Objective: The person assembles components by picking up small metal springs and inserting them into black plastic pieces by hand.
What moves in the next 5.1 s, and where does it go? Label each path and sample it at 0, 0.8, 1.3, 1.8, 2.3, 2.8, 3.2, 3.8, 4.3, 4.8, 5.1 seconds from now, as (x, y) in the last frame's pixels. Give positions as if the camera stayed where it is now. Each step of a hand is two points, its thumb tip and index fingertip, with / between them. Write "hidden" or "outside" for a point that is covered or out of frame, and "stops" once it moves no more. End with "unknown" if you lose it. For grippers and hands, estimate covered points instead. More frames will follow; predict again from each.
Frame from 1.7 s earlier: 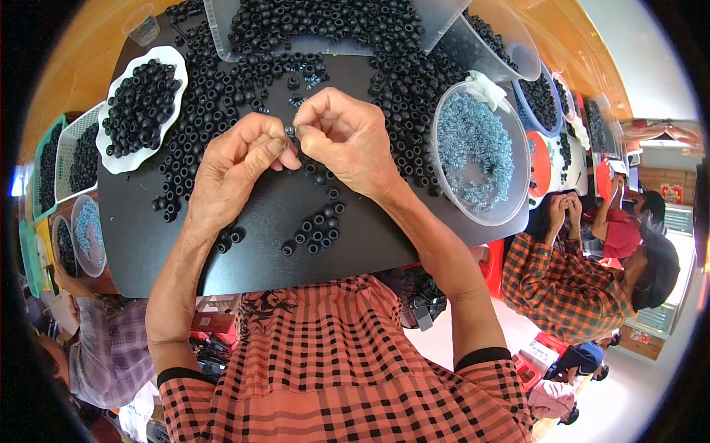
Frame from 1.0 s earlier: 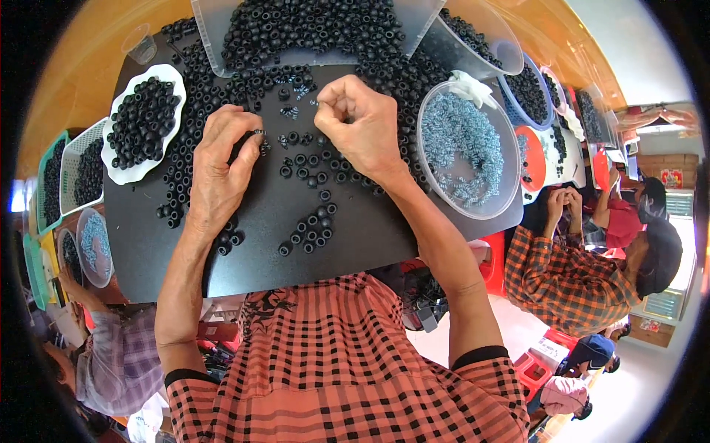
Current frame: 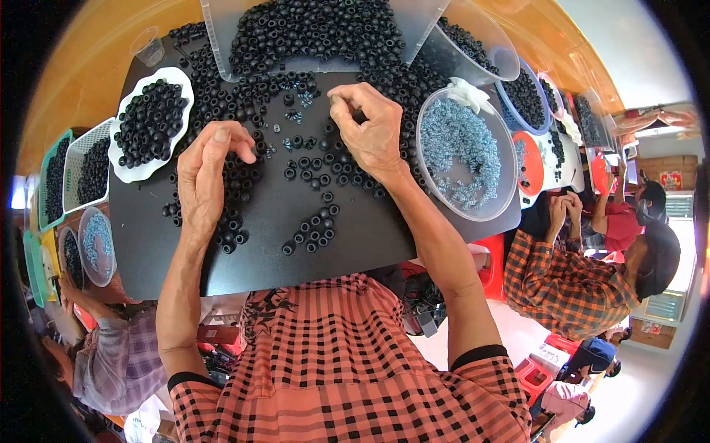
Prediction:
small tangle of blue metal springs: (287, 144) (287, 144) (287, 144) (287, 144) (287, 144) (287, 144) (286, 140) (283, 135) stops
left hand: (223, 127)/(246, 138) (226, 120)/(241, 130) (219, 117)/(234, 129) (223, 120)/(237, 131) (234, 124)/(246, 133) (250, 137)/(254, 136) (249, 139)/(253, 136) (270, 144)/(276, 122) (273, 138)/(277, 119) (271, 136)/(273, 118) (273, 134)/(277, 131)
right hand: (339, 101)/(336, 96) (325, 114)/(323, 108) (321, 120)/(320, 116) (318, 133)/(305, 126) (308, 151)/(303, 137) (309, 152)/(305, 139) (295, 149)/(293, 138) (292, 140)/(285, 119) (294, 124)/(288, 119) (289, 131)/(286, 123) (287, 131)/(287, 127)

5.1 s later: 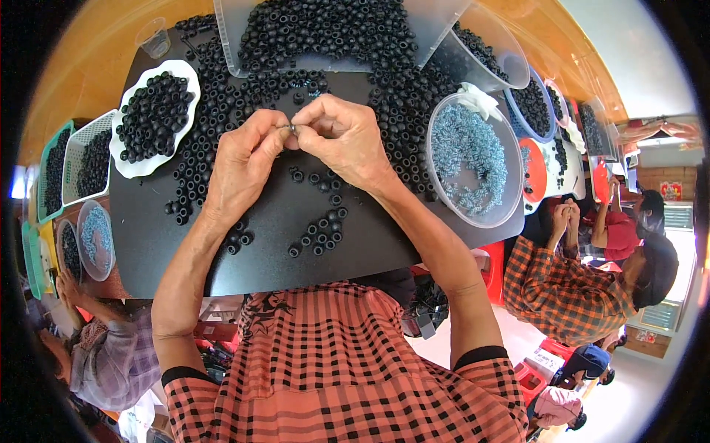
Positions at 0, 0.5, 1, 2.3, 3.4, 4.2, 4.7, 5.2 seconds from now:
small tangle of blue metal springs: (292, 128) (291, 131) (292, 129) (304, 112) (294, 126) (292, 133) stops
left hand: (282, 133)/(286, 131) (284, 143)/(287, 121) (287, 134)/(292, 135) (286, 132)/(286, 106) (283, 137)/(289, 116) (283, 136)/(285, 130) (283, 141)/(289, 122) (278, 140)/(285, 138)
right hand: (297, 130)/(297, 127) (300, 130)/(297, 125) (300, 131)/(298, 128) (310, 117)/(313, 112) (301, 128)/(301, 123) (296, 138)/(299, 129) (300, 131)/(300, 125) (299, 137)/(296, 129)

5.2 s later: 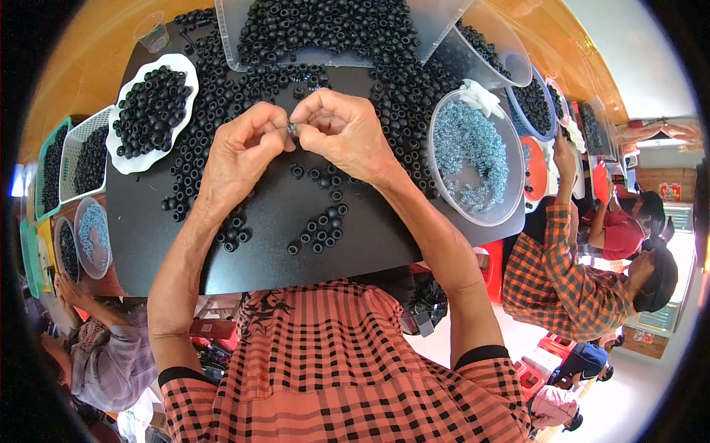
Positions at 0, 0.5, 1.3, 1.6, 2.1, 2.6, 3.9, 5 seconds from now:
round black plastic piece: hidden hidden hidden hidden hidden hidden (273, 124) (262, 114)
left hand: (278, 134)/(285, 132) (281, 136)/(290, 127) (289, 139)/(294, 123) (296, 144)/(301, 130) (260, 114)/(262, 100) (258, 118)/(262, 108) (270, 131)/(276, 120) (256, 117)/(266, 113)
right hand: (299, 131)/(296, 123) (299, 130)/(297, 121) (332, 100)/(329, 96) (337, 93)/(335, 90) (342, 84)/(336, 84) (306, 145)/(299, 128) (312, 114)/(309, 107) (330, 144)/(326, 134)

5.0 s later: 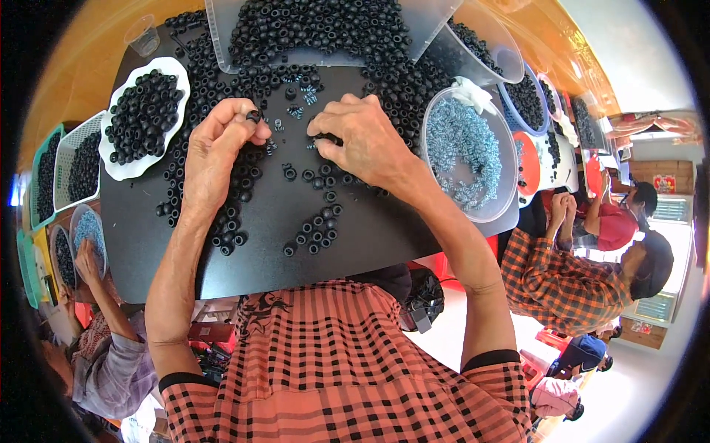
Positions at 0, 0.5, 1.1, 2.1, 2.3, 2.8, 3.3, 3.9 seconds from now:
round black plastic piece: (254, 116) (245, 110) (254, 117) (280, 137) (280, 137) (280, 135) (268, 125) (269, 126)
small blue metal spring: hidden hidden hidden (284, 133) (284, 134) (290, 114) hidden hidden
left hand: (248, 120)/(258, 115) (240, 112)/(252, 107) (249, 119)/(259, 115) (275, 136)/(290, 131) (276, 135)/(291, 132) (274, 137)/(287, 131) (264, 129)/(275, 122) (263, 129)/(274, 125)
right hand: (323, 145)/(318, 134) (315, 133)/(319, 125) (312, 142)/(303, 132) (289, 133)/(283, 122) (289, 133)/(286, 126) (298, 125)/(295, 118) (333, 95)/(325, 90) (318, 141)/(312, 132)

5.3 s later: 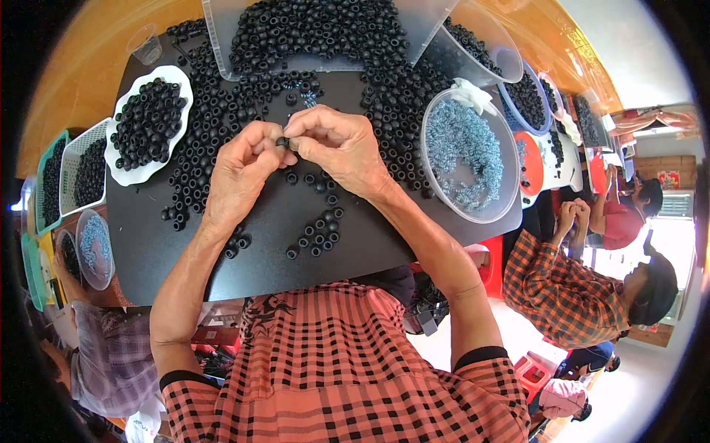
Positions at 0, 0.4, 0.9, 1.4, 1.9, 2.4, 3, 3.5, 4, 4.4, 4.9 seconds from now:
right hand: (296, 144)/(288, 137) (297, 142)/(287, 134) (295, 143)/(285, 135) (297, 144)/(290, 136) (287, 158)/(278, 127) (294, 147)/(282, 132) (294, 152)/(283, 138) (296, 146)/(287, 133) (293, 145)/(283, 135) (290, 157)/(280, 133) (287, 157)/(280, 133)

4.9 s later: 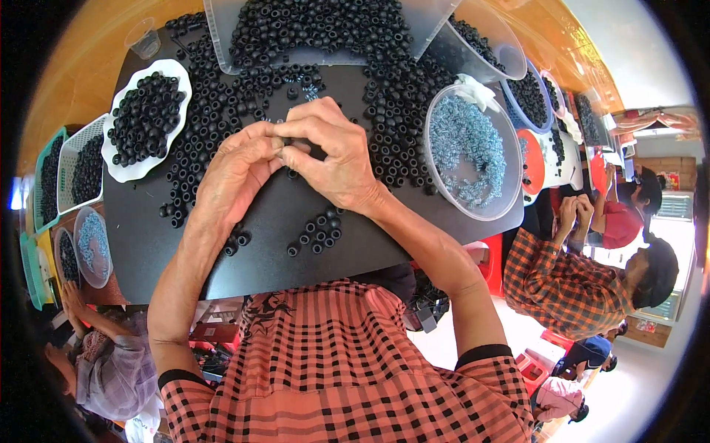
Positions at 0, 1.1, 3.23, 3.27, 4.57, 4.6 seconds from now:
left hand: (275, 142)/(286, 136) (281, 139)/(287, 134) (269, 136)/(289, 150) (269, 136)/(289, 150) (255, 122)/(274, 134) (255, 122)/(275, 134)
right hand: (289, 153)/(282, 128) (298, 131)/(296, 124) (363, 42)/(353, 39) (357, 43)/(347, 40) (311, 79)/(308, 78) (311, 80)/(308, 78)

